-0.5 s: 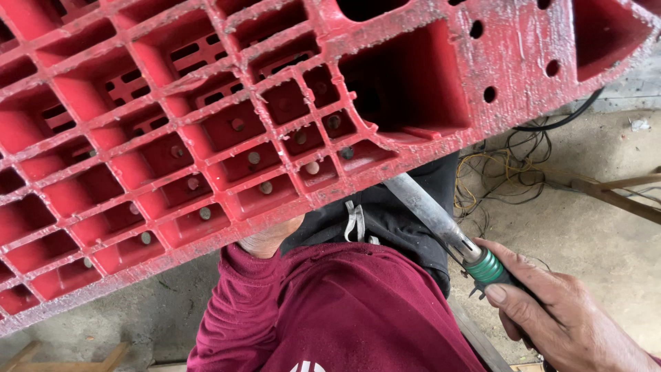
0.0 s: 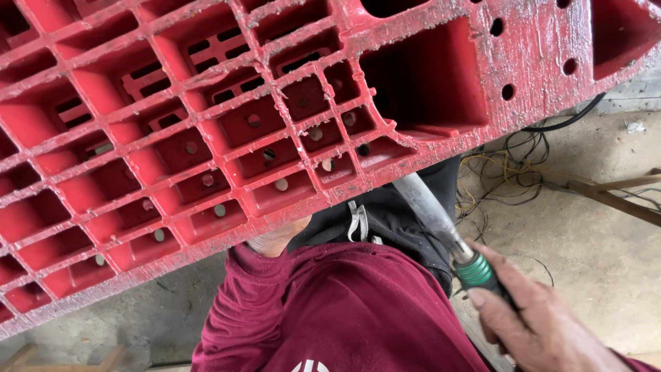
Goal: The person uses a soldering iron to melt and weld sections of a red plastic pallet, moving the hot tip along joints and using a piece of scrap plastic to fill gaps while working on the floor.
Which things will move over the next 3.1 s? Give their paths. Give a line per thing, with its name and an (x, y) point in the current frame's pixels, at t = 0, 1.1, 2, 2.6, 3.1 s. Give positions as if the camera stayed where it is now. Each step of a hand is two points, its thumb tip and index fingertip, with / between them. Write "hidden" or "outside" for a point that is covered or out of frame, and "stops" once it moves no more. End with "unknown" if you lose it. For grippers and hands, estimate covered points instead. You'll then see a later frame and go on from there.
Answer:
soldering iron with green and black handle: (465, 256) (449, 258) (463, 250) (454, 246) (453, 255)
left hand: (306, 171)/(298, 150) (298, 174)/(295, 155) (302, 169)/(289, 140) (300, 168)/(291, 143) (300, 172)/(292, 146)
right hand: (475, 296)/(472, 255) (462, 289)/(453, 273) (473, 287)/(482, 251) (463, 280)/(474, 270) (474, 290)/(468, 291)

